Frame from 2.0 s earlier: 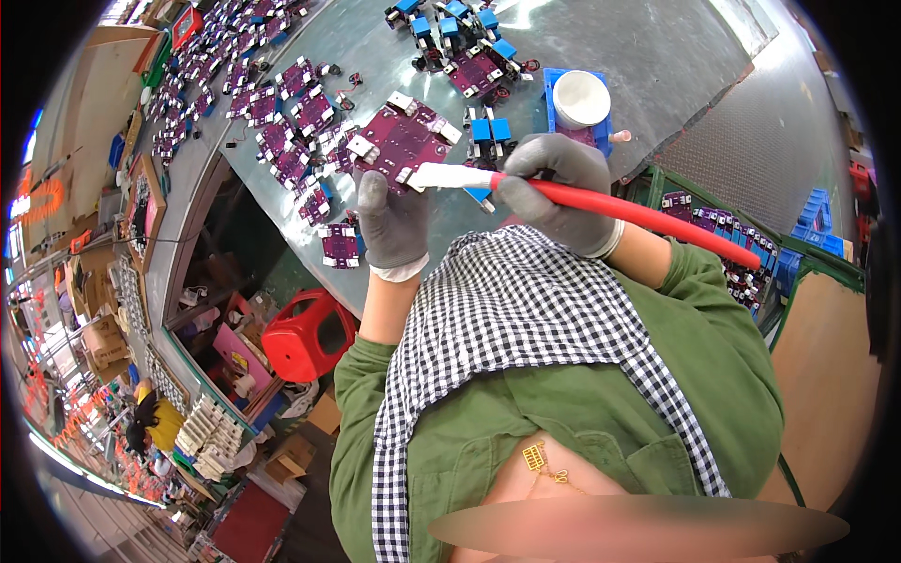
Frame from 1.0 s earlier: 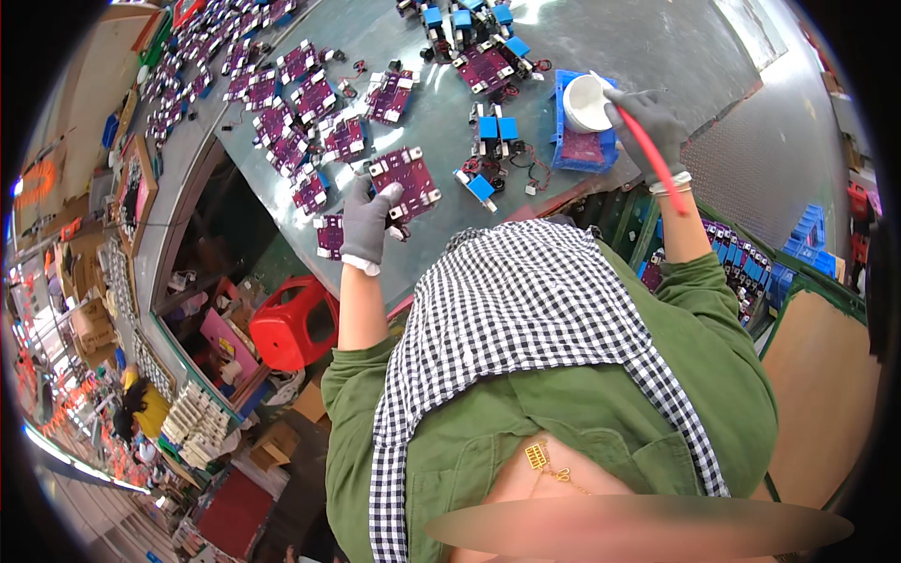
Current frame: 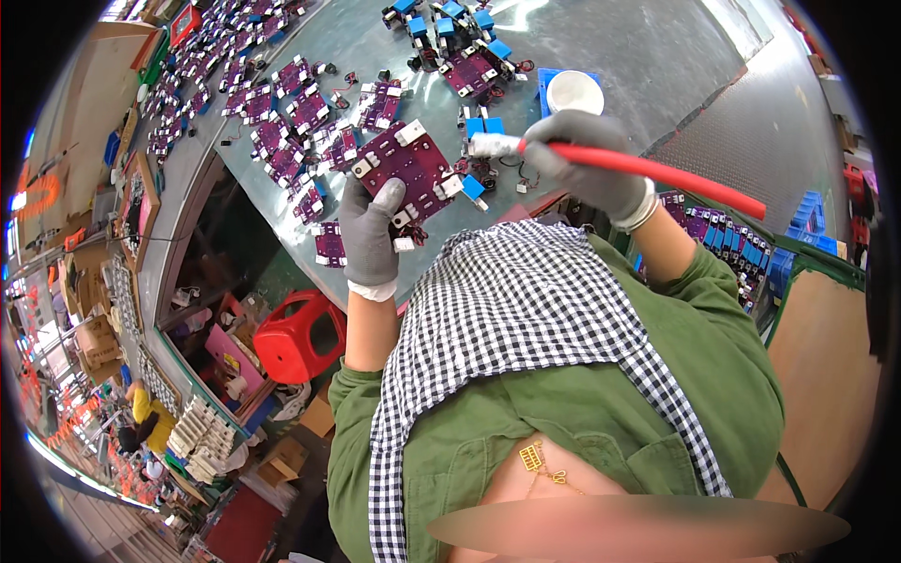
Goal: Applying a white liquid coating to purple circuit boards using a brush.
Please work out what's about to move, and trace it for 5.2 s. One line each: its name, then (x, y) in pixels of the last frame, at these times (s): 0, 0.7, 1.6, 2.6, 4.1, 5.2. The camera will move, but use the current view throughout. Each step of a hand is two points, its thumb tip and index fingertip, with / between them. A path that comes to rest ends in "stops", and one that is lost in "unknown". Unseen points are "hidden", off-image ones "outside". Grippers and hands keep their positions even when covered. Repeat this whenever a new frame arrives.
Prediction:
red-handled brush: (619, 162) (631, 153) (609, 160) (601, 124) (641, 138) (656, 142)
purple circuit board: (405, 172) (400, 141) (371, 172) (381, 241) stops
purple circuit board: (472, 189) (472, 189) (472, 189) (405, 162) (402, 146) (395, 159)
left hand: (394, 181)/(386, 159) (362, 179)/(379, 131) (353, 185)/(362, 158) (394, 167)/(391, 159) (382, 187)/(394, 132) (376, 163)/(382, 151)
right hand: (538, 152)/(538, 147) (553, 124)/(561, 116) (527, 142)/(537, 135) (524, 116)/(513, 106) (572, 109)/(575, 97) (583, 95)/(587, 88)

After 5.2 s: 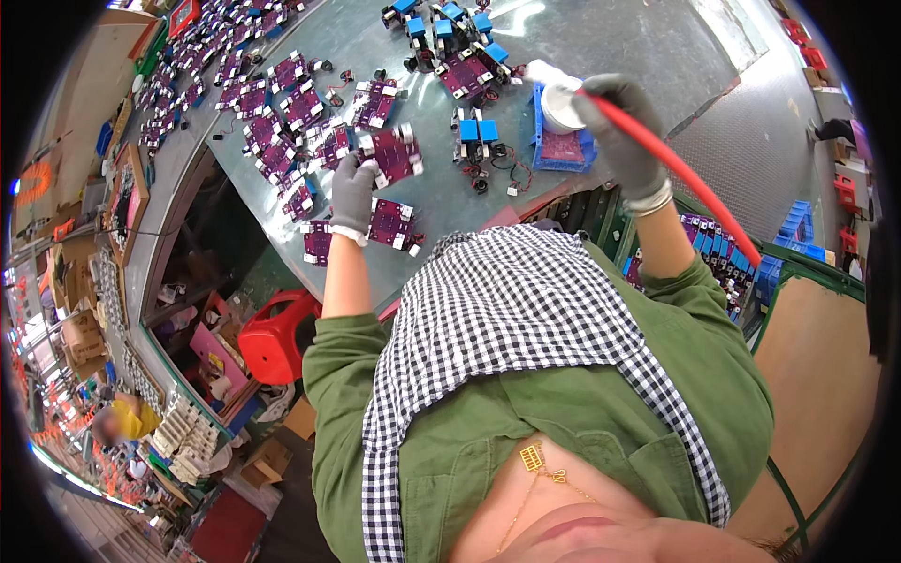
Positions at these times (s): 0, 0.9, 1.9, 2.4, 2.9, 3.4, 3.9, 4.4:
red-handled brush: (650, 144) (649, 132) (623, 169) (665, 161) (644, 169) (638, 232) (623, 266) (648, 244)
purple circuit board: (391, 155) (378, 172) stops
purple circuit board: (469, 132) (468, 138) (432, 178) (412, 168) (425, 163) (410, 159) (412, 153) (348, 94)
left hand: (372, 159)/(378, 148) (451, 161)/(475, 146) (415, 177)/(405, 158) (377, 172)/(384, 147) (380, 178)/(406, 140) (374, 194)/(384, 135) (378, 189)/(393, 151) (343, 109)/(338, 105)
right hand: (582, 97)/(586, 91) (596, 100)/(594, 89) (528, 144)/(529, 139) (584, 136)/(581, 133) (600, 128)/(599, 113) (538, 193)/(556, 195) (509, 238)/(524, 233) (564, 207)/(567, 206)

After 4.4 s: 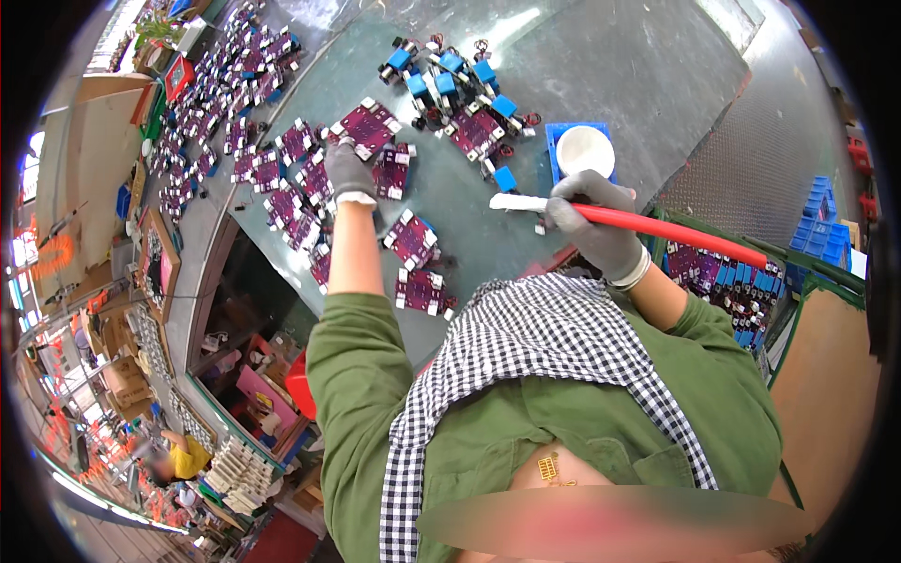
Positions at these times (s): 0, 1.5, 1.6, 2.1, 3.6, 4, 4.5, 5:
red-handled brush: (631, 221) (594, 165) (575, 196) (631, 233) (735, 283) (707, 194) (585, 71) (603, 62)
purple circuit board: (366, 129) (376, 68) stops
purple circuit board: (398, 61) (494, 190) (511, 199) (605, 192) (574, 195) (485, 163) (415, 100) (438, 55)
left hand: (364, 143)/(359, 140) (495, 216)/(491, 196) (524, 241)/(517, 221) (575, 212)/(562, 157) (565, 189)/(568, 171) (456, 164)/(466, 138) (378, 122)/(405, 98) (418, 87)/(419, 64)
right hand: (557, 202)/(559, 201) (563, 157)/(552, 121) (525, 196)/(513, 152) (611, 207)/(644, 181) (689, 250)/(679, 245) (661, 163)/(653, 157) (561, 56)/(553, 49) (542, 57)/(552, 52)

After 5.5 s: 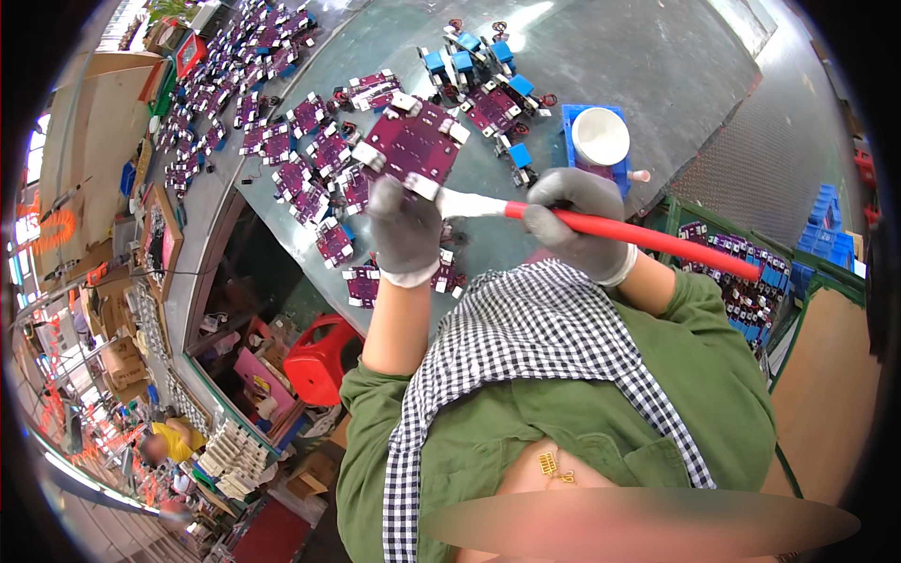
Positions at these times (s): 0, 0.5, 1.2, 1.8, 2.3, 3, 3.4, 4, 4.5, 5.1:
red-handled brush: (602, 227) (710, 198) (669, 165) (601, 158) (663, 166) (628, 230) (586, 297) (680, 244) (641, 183) (667, 250)
purple circuit board: (411, 144) (340, 48) stops
purple circuit board: (434, 65) (434, 65) (430, 63) (360, 232) (323, 285) (377, 256) (347, 299) (421, 179) (433, 188) (433, 188)
purple circuit board: (520, 158) (520, 158) (520, 158) (520, 158) (520, 158) (520, 158) (520, 158) (520, 158) (508, 186) (492, 227)
left hand: (389, 182)/(398, 148) (341, 61)/(328, 60) (422, 74)/(408, 65) (369, 204)/(358, 181) (319, 255)/(322, 206) (341, 243)/(361, 189) (323, 268)/(336, 209) (400, 149)/(407, 148) (512, 175)/(532, 163) (477, 223)/(468, 196)
right hand: (532, 209)/(539, 204) (680, 161)/(684, 152) (641, 129)/(639, 109) (513, 146)/(507, 140) (590, 140)/(586, 134) (547, 191)/(564, 183) (497, 266)/(510, 266) (620, 191)/(627, 187) (623, 156)/(625, 145) (597, 220)/(593, 213)

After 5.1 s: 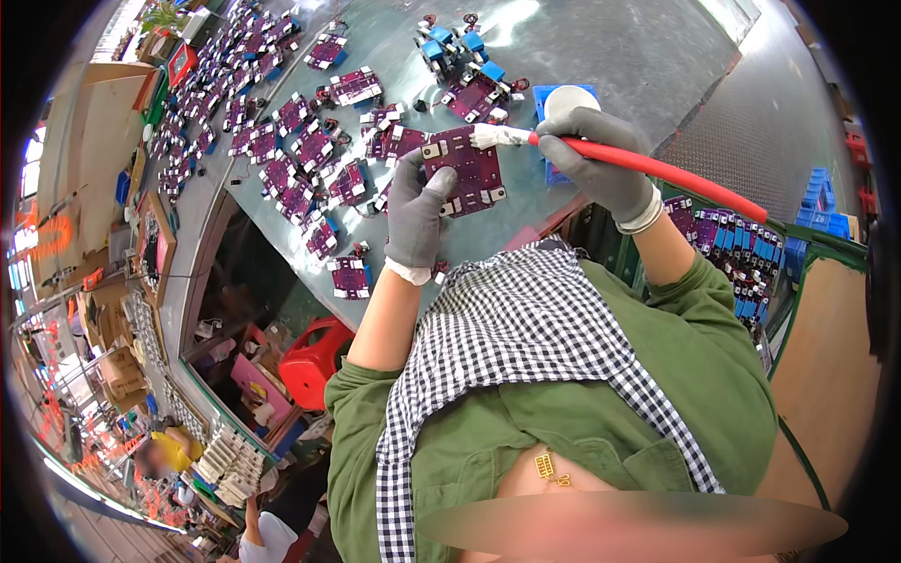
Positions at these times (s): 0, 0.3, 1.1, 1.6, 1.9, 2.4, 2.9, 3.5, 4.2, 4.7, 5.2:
red-handled brush: (622, 158) (622, 193) (638, 160) (625, 217) (583, 222) (679, 170) (633, 166) (648, 147) (634, 167) (642, 192) (626, 159)
purple circuit board: (462, 169) (432, 175) (448, 154) (431, 140) (434, 130) (348, 58) (360, 57) stops
purple circuit board: (431, 51) (431, 51) (431, 51) (431, 51) (431, 51) (431, 51) (431, 69) (471, 138) (489, 154) (476, 141) (481, 143)
left hand: (449, 170)/(441, 153) (423, 175)/(417, 162) (398, 160)/(423, 134) (376, 159)/(394, 119) (385, 151)/(394, 120) (340, 71)/(352, 61) (417, 79)/(435, 66) (453, 143)/(457, 131) (463, 161)/(449, 147) (446, 149)/(435, 136) (438, 164)/(454, 130)
right hand: (551, 141)/(546, 136) (545, 187)/(541, 184) (592, 125)/(590, 115) (535, 185)/(551, 182) (497, 189)/(515, 187) (628, 133)/(632, 124) (601, 130)/(598, 123) (579, 116)/(580, 109) (564, 148)/(565, 140) (570, 171)/(567, 165) (595, 124)/(592, 113)

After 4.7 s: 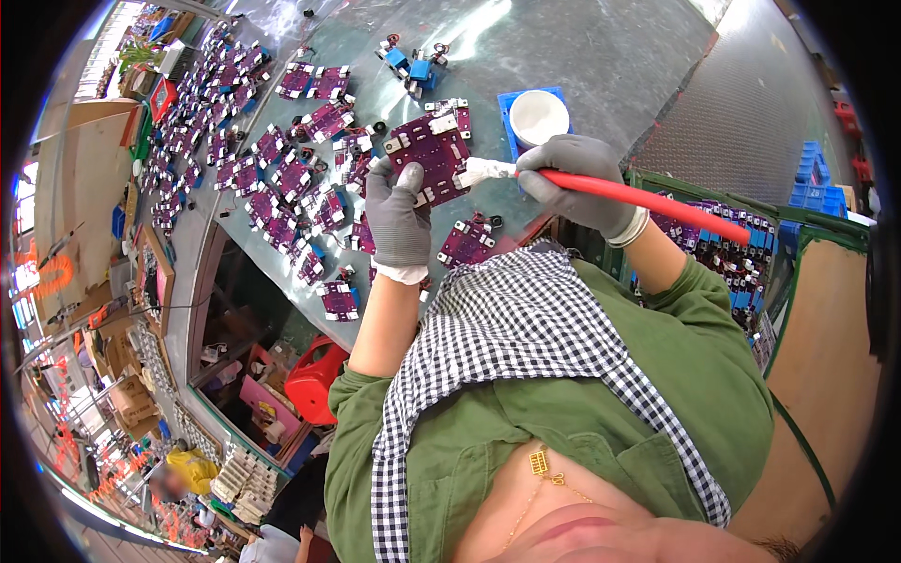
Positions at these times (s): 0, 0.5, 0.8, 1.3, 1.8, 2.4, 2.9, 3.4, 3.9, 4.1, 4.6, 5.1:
red-handled brush: (605, 189) (597, 154) (633, 175) (605, 217) (624, 181) (598, 162) (612, 163) (598, 204) (614, 216) (658, 149) (601, 147) (612, 232)
purple circuit board: (429, 159) (432, 162) (435, 145) (425, 139) (426, 149) (433, 175) (433, 175) (433, 175) (433, 175) (433, 175) (433, 175) hidden
purple circuit board: (466, 245) (466, 245) (466, 245) (466, 245) (466, 245) (466, 245) (476, 248) (435, 251) (420, 249) (414, 236) (426, 219) (421, 190)
left hand: (411, 167)/(401, 155) (402, 183)/(418, 147) (381, 161)/(414, 129) (388, 172)/(405, 133) (393, 161)/(404, 145) (410, 175)/(397, 166) (475, 247)/(460, 233) (434, 225)/(409, 215) (416, 215)/(392, 201) (389, 209)/(405, 192) (370, 204)/(417, 175) (380, 198)/(414, 144)
right hand: (529, 176)/(526, 171) (562, 122)/(558, 112) (562, 140)/(568, 135) (519, 187)/(530, 181) (549, 148)/(554, 146) (567, 125)/(562, 116) (562, 139)/(554, 122) (515, 198)/(507, 192) (527, 224)/(526, 216) (573, 134)/(576, 124) (553, 122)/(545, 110) (530, 181)/(534, 183)

